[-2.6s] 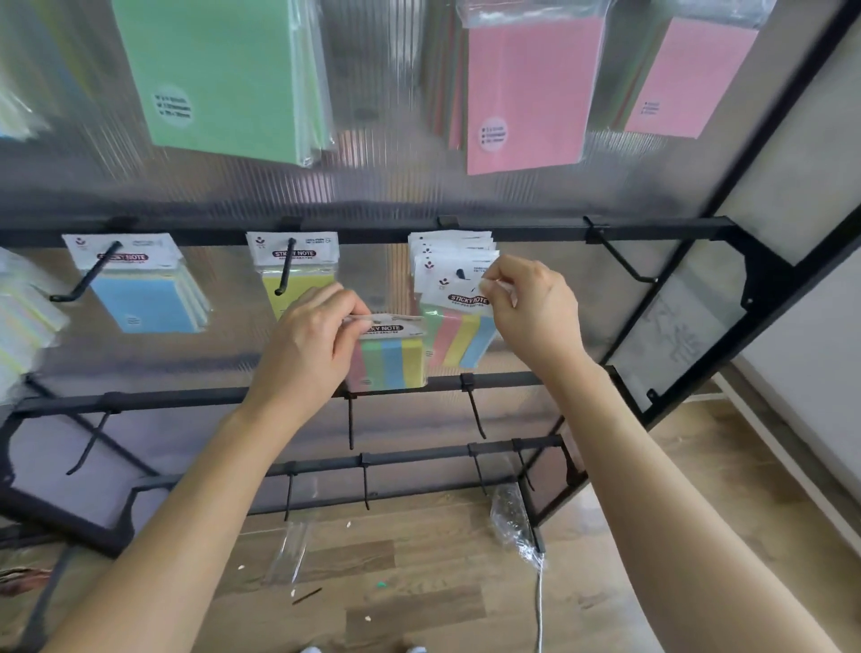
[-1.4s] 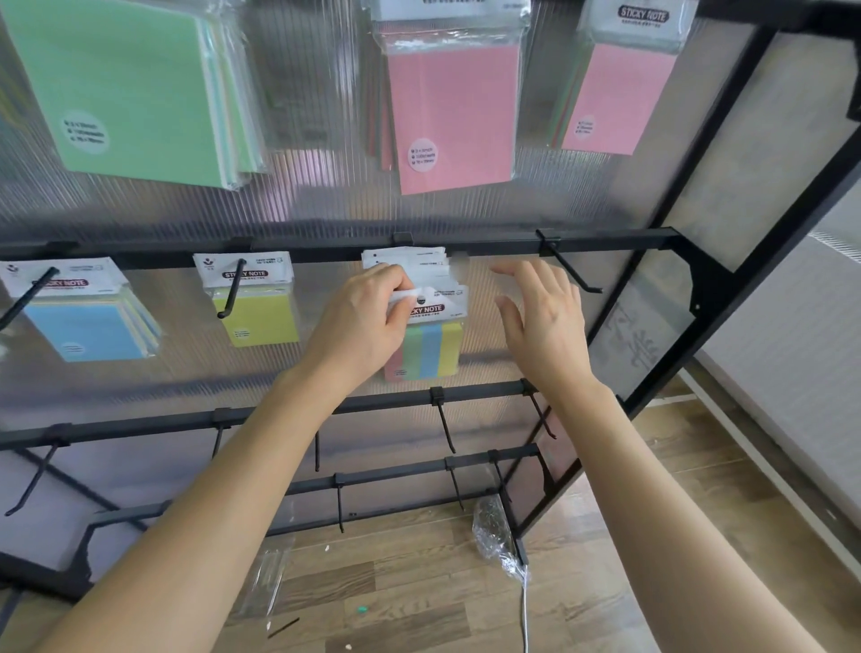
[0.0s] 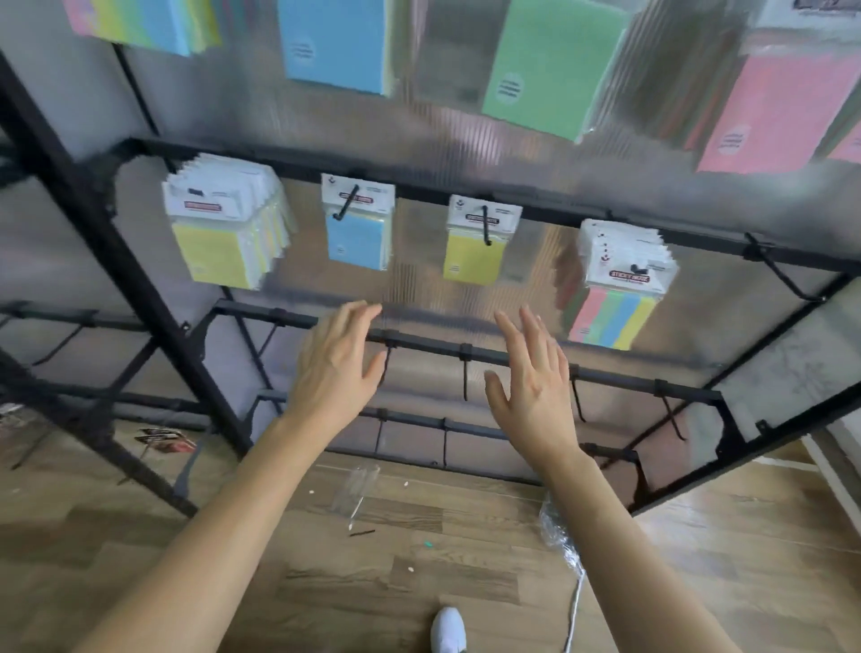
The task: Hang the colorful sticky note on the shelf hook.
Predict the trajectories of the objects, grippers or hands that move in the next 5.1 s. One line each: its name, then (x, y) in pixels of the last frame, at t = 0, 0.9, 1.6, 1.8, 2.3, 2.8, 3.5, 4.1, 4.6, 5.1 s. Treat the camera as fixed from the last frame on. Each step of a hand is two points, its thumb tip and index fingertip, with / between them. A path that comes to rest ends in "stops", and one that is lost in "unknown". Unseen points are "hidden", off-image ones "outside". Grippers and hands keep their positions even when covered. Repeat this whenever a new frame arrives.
left hand: (378, 351)/(374, 310) outside outside outside outside outside outside outside outside outside
right hand: (495, 372)/(499, 316) outside outside outside outside outside outside outside outside outside

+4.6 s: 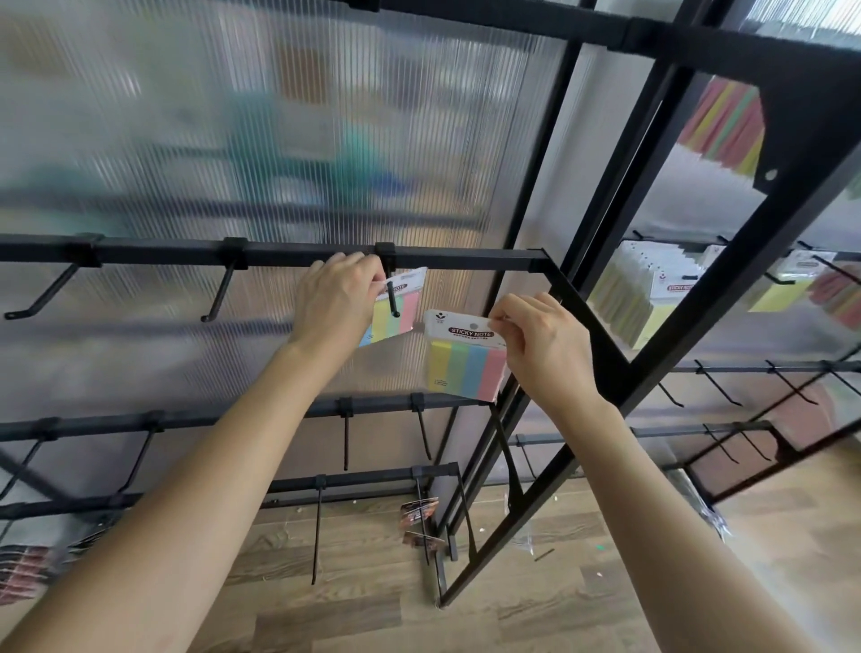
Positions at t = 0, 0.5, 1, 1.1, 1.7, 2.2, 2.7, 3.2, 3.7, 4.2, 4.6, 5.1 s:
striped sticky note pack, yellow to pink: (465, 357) (495, 401) (602, 475) (649, 481) outside outside outside outside outside outside outside hidden
striped sticky note pack, blue to pink: (391, 307) (414, 365) (500, 466) (546, 474) (829, 518) outside outside outside outside outside outside outside
left hand: (379, 273)/(371, 280) (397, 321)/(393, 324) (479, 424)/(480, 430) (527, 436)/(530, 443) (817, 479)/(813, 484) (849, 400)/(860, 402) outside outside outside outside outside outside
right hand: (499, 310)/(498, 325) (547, 361)/(540, 373) (669, 444)/(656, 452) (716, 461)/(700, 467) outside outside outside outside outside outside outside outside

